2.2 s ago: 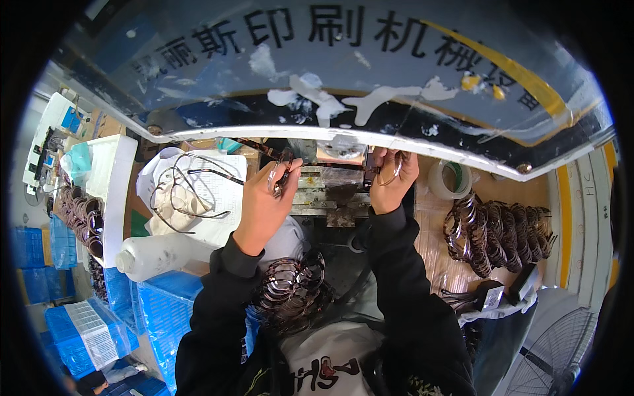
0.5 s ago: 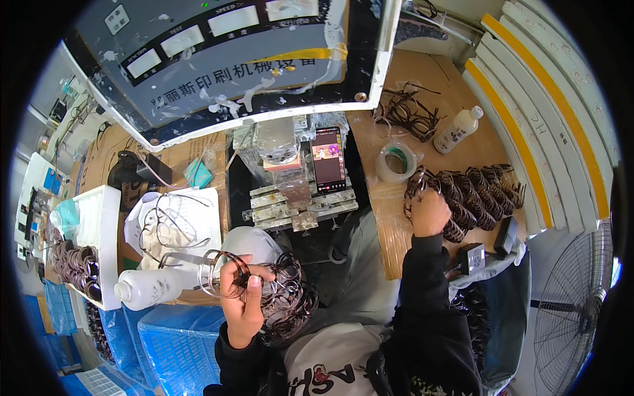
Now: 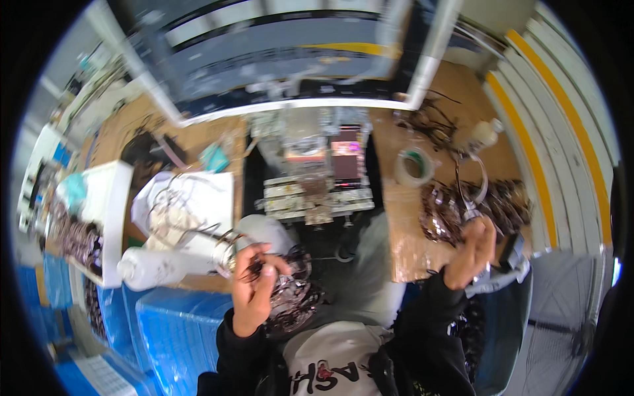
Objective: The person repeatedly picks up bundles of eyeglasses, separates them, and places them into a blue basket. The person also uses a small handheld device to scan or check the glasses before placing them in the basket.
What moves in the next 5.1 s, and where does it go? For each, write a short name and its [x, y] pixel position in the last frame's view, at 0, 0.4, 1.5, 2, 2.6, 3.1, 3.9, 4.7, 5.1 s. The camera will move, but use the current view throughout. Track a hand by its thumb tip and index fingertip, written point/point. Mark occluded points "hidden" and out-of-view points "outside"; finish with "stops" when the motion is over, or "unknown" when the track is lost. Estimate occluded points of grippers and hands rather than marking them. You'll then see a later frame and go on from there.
bundle of tortoiseshell eyeglass frames: [238, 257] [225, 269] [248, 287] [185, 313] [193, 291] [203, 283] [226, 268] [181, 271] [191, 268]
tortoiseshell eyeglass frame: hidden hidden hidden [288, 272] [393, 170] [356, 152] hidden hidden hidden
tortoiseshell eyeglass frame: hidden hidden hidden hidden hidden hidden hidden [391, 160] [357, 151]
left hand: [270, 265]/[268, 246] [207, 285]/[254, 256] [284, 311]/[281, 286] [215, 319]/[201, 287] [219, 293]/[205, 268] [231, 298]/[224, 264] [282, 265]/[237, 236] [220, 265]/[181, 242] [230, 268]/[199, 246]
right hand: [478, 225]/[473, 221] [375, 294]/[364, 288] [302, 289]/[310, 283] [307, 262]/[305, 255] [372, 168]/[368, 166] [348, 151]/[344, 151] [304, 250]/[296, 240] [366, 171]/[360, 171] [349, 151]/[343, 146]

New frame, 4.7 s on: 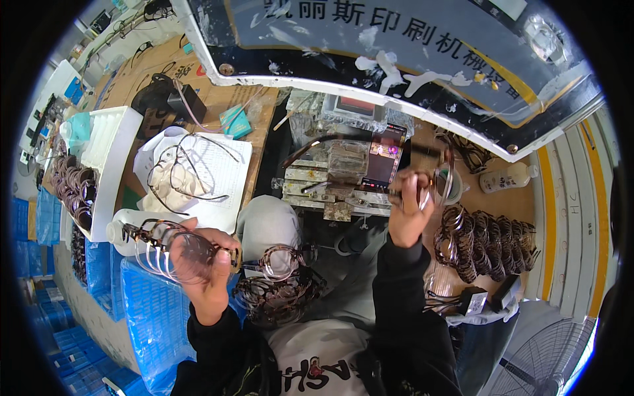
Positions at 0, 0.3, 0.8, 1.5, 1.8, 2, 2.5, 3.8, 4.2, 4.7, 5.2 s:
bundle of tortoiseshell eyeglass frames: [180, 252] [191, 249] [215, 237] [202, 251] [188, 250] [177, 258] [209, 344] [208, 276] [183, 289] [172, 349] [226, 372]
tortoiseshell eyeglass frame: [434, 178] [397, 155] [416, 199] hidden hidden hidden hidden hidden hidden hidden hidden
tortoiseshell eyeglass frame: hidden hidden hidden hidden [296, 258] [327, 264] [401, 156] hidden hidden hidden hidden
left hand: [225, 251]/[185, 219] [236, 255]/[204, 224] [188, 277]/[236, 210] [266, 254]/[221, 213] [225, 249]/[199, 211] [209, 254]/[183, 218] [245, 390]/[262, 358] [207, 337]/[250, 245] [236, 306]/[201, 264] [189, 341]/[185, 343] [236, 359]/[233, 367]
right hand: [405, 182]/[398, 179] [389, 153]/[383, 145] [399, 187]/[396, 181] [317, 238]/[311, 223] [317, 243]/[315, 237] [354, 232]/[354, 230] [390, 151]/[388, 149] [308, 283]/[294, 281] [292, 291]/[270, 283] [355, 235]/[356, 219] [352, 233]/[355, 214]

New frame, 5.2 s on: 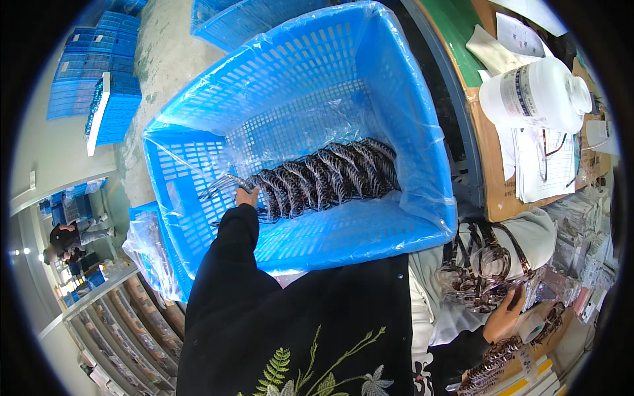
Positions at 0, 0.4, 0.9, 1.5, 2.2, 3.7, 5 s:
bundle of tortoiseshell eyeglass frames: [234, 185] [249, 190] [258, 189] hidden hidden hidden hidden
bundle of tortoiseshell eyeglass frames: hidden hidden hidden [515, 316] [564, 305] [559, 235] [569, 240]
left hand: [259, 187]/[244, 189] [264, 186]/[267, 192] [270, 192]/[273, 199] [266, 153]/[265, 149] [470, 197]/[484, 187] [554, 249]/[558, 227] [563, 255]/[572, 234]
right hand: [514, 291]/[522, 284] [513, 296]/[522, 290] [517, 293]/[528, 287] [528, 325]/[528, 320] [564, 303]/[565, 298] [565, 302]/[566, 299] [476, 306]/[481, 300]

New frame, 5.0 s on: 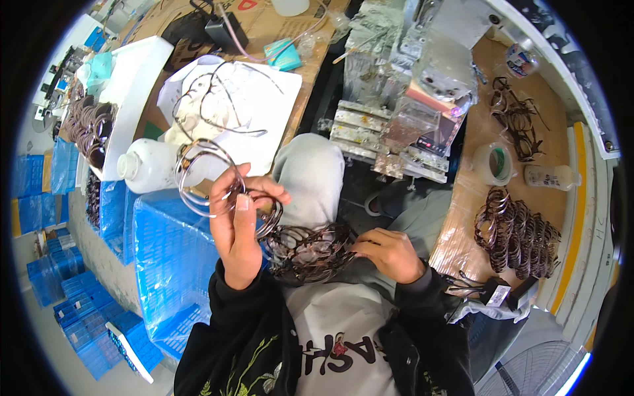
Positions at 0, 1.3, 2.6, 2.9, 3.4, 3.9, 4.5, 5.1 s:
bundle of tortoiseshell eyeglass frames: [226, 190] [286, 185] [230, 192] [226, 191] [268, 167] [249, 178] [207, 182] [217, 195]
tortoiseshell eyeglass frame: [337, 246] [398, 214] hidden hidden hidden hidden hidden hidden
tortoiseshell eyeglass frame: hidden hidden [481, 121] [466, 111] [434, 229] hidden hidden hidden
tortoiseshell eyeglass frame: hidden hidden hidden hidden hidden hidden [303, 241] [468, 106]
left hand: [244, 197]/[244, 164] [252, 222]/[313, 152] [255, 198]/[237, 164] [256, 197]/[233, 161] [214, 225]/[283, 143] [308, 199]/[262, 140] [222, 186]/[193, 142] [236, 203]/[209, 160]
right hand: [360, 257]/[356, 250] [427, 187]/[425, 183] [472, 125]/[467, 117] [458, 114]/[455, 101] [428, 191]/[432, 187] [345, 205]/[344, 194] [329, 260]/[313, 244] [460, 111]/[459, 99]

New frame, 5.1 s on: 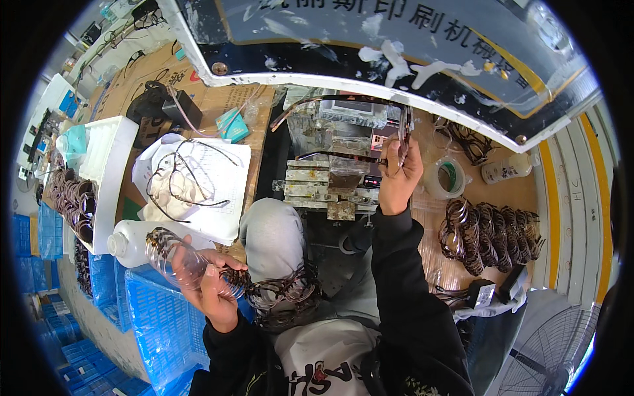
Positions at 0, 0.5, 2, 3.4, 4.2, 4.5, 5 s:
bundle of tortoiseshell eyeglass frames: [193, 265] [215, 248] [188, 260] [227, 249] [188, 259] [197, 262] [217, 252]
tortoiseshell eyeglass frame: [401, 137] [407, 182] hidden hidden hidden hidden hidden
tortoiseshell eyeglass frame: hidden hidden hidden hidden [418, 227] [400, 146] [413, 177]
left hand: [210, 270]/[182, 236] [176, 269]/[214, 218] [209, 260]/[175, 227] [282, 265]/[234, 218] [204, 264]/[177, 228] [206, 271]/[191, 236] [186, 253]/[225, 225]
right hand: [394, 144]/[392, 132] [398, 174]/[397, 169] [401, 153]/[400, 149] [301, 272]/[285, 258] [400, 202]/[392, 198] [394, 143]/[385, 146] [396, 173]/[392, 164]

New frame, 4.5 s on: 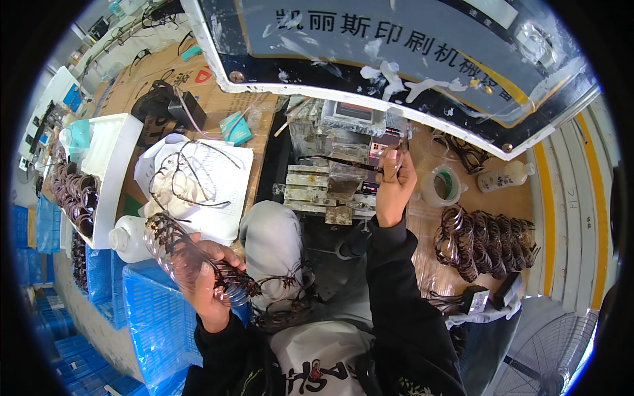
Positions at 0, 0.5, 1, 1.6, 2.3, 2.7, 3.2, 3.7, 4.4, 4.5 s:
bundle of tortoiseshell eyeglass frames: [198, 259] [218, 250] [229, 250] [225, 273] [165, 354] [201, 312] hidden hidden hidden hidden
tortoiseshell eyeglass frame: [398, 153] [409, 184] [310, 287] hidden hidden hidden hidden hidden hidden hidden
left hand: [207, 268]/[194, 234] [188, 250]/[227, 225] [188, 250]/[240, 229] [254, 294]/[218, 245] [160, 344]/[159, 347] [205, 303]/[205, 309] [216, 252]/[206, 253] [195, 268]/[179, 268] [257, 333]/[218, 318] [267, 337]/[222, 316]
right hand: [392, 151]/[383, 154] [393, 180]/[389, 171] [330, 273]/[323, 273] [293, 285]/[284, 274] [320, 278]/[323, 262] [338, 262]/[338, 255] [309, 280]/[309, 273] [303, 278]/[304, 270] [285, 271]/[288, 264] [281, 271]/[285, 265]

